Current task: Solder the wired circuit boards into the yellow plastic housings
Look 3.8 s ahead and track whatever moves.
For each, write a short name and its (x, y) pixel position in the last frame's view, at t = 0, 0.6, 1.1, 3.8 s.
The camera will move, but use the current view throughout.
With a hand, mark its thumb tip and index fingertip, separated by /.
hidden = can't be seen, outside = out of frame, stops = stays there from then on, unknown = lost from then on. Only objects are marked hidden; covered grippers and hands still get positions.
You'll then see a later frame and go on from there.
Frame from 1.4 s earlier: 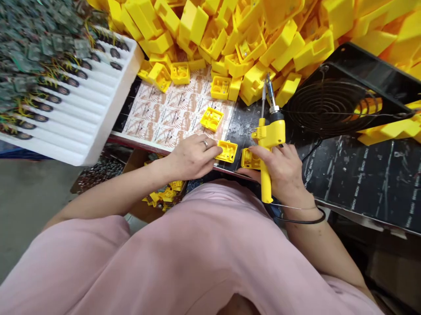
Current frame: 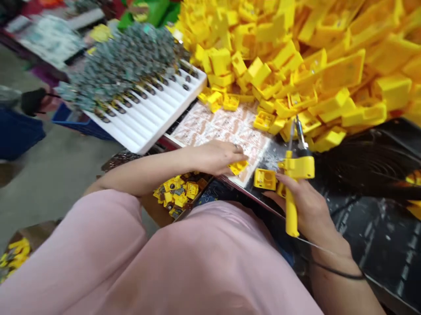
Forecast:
yellow soldering gun: (296, 173) (294, 165) (289, 172) hidden
left hand: (230, 167)/(244, 158) (238, 171)/(249, 153) (227, 125)/(223, 122) (238, 161)/(238, 163)

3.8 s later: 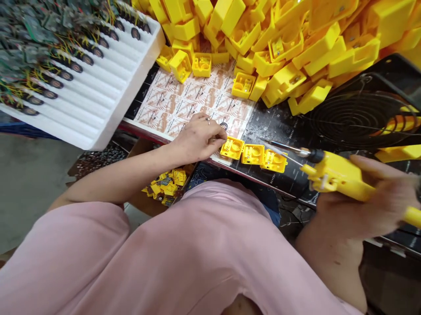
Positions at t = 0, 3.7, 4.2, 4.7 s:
brown wired circuit board: (214, 139) hidden (204, 145) (204, 145)
left hand: (222, 140)/(222, 142) (226, 148)/(227, 148) (42, 44)/(26, 37) (170, 55)/(175, 39)

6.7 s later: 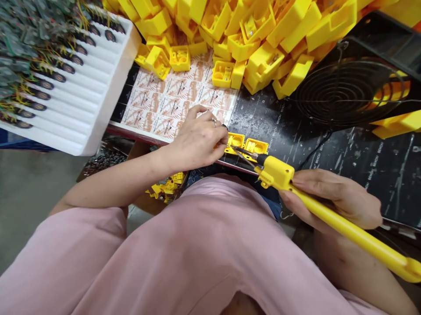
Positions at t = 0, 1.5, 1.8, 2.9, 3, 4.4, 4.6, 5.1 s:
yellow soldering gun: (289, 182) (286, 177) (278, 174) (318, 153) (314, 150) (278, 131) (279, 129) (281, 132)
small yellow plastic housing: (235, 143) (235, 143) (235, 143) (235, 143) (235, 143) (235, 143) (229, 127) (230, 138)
small yellow plastic housing: hidden hidden hidden (214, 135) (215, 136) hidden hidden (197, 118)
left hand: (223, 140)/(220, 146) (222, 131)/(219, 135) (223, 132)/(219, 136) (220, 144)/(227, 125) (220, 148)/(228, 128) (214, 125)/(231, 110) (228, 136)/(237, 121) (195, 126)/(200, 96)
right hand: (275, 188)/(287, 186) (275, 180)/(285, 173) (264, 178)/(278, 185) (275, 170)/(289, 151) (275, 168)/(285, 151) (245, 152)/(252, 139) (247, 151)/(252, 136) (249, 153)/(253, 138)

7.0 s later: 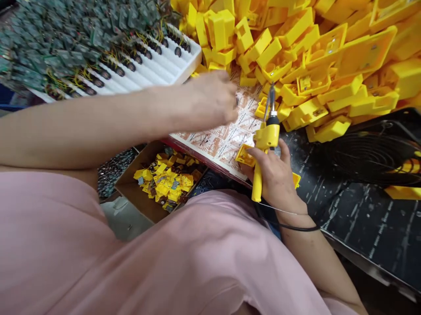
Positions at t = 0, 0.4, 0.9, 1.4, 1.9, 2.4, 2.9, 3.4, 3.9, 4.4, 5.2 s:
yellow soldering gun: (266, 142) (313, 167) (328, 196) (318, 206) (296, 211) (293, 212) (312, 214) (297, 214) (307, 215) (315, 203) (317, 197)
small yellow plastic housing: (246, 156) (253, 165) stops
green wired circuit board: hidden (219, 154) (227, 155) (234, 157) hidden hidden hidden hidden hidden hidden (225, 154)
left hand: (235, 115)/(232, 108) (226, 138)/(228, 132) (235, 147)/(234, 147) (239, 161)/(237, 163) (237, 161)/(233, 161) (239, 160)/(233, 161) (240, 160)/(235, 161) (240, 160)/(236, 161) (241, 160)/(237, 161) (241, 165)/(240, 158) (235, 157)/(232, 160)
right hand: (250, 162)/(246, 152) (273, 176)/(280, 172) (307, 208)/(350, 185) (303, 212)/(337, 198) (285, 215)/(294, 221) (285, 217)/(291, 221) (299, 219)/(309, 219) (284, 220)/(295, 225) (298, 223)/(310, 230) (301, 203)/(335, 195) (317, 201)/(330, 198)

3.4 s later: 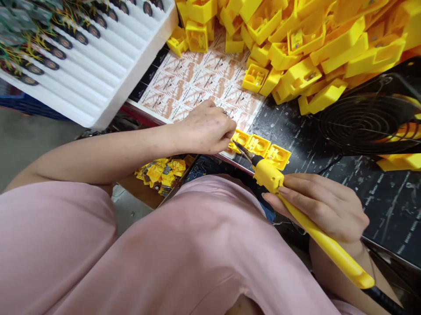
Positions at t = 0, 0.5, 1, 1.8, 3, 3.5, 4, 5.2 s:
yellow soldering gun: (279, 187) (289, 188) (299, 175) (301, 170) hidden hidden (325, 160) (290, 136)
small yellow plastic housing: (278, 157) (278, 157) (278, 157) (278, 157) (278, 157) (278, 157) (278, 157) (269, 156)
left hand: (225, 138)/(223, 140) (226, 138)/(224, 140) (226, 142)/(226, 137) (220, 134)/(218, 139) (229, 132)/(227, 136) (153, 34)/(166, 38) (188, 29)/(190, 27) (237, 137)/(234, 137)
right hand: (268, 195)/(276, 198) (280, 197)/(289, 201) (286, 178)/(318, 164) (302, 173)/(315, 170) unknown

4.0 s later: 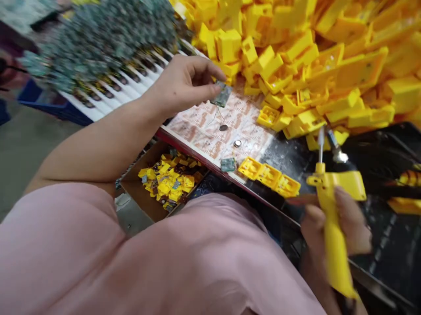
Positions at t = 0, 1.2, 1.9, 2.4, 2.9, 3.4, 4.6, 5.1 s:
yellow soldering gun: (335, 197) (302, 170) (292, 167) (306, 191) (328, 224) (328, 222) hidden (336, 217)
left hand: (228, 92)/(226, 86) (252, 164)/(248, 163) (246, 141)/(242, 141) (254, 162)/(250, 163) (252, 169)/(247, 167) (251, 165)/(247, 165) (256, 167)/(251, 168) (256, 167)/(250, 166)
right hand: (291, 195)/(310, 184) (267, 185)/(273, 174) (262, 181)/(270, 167) unknown

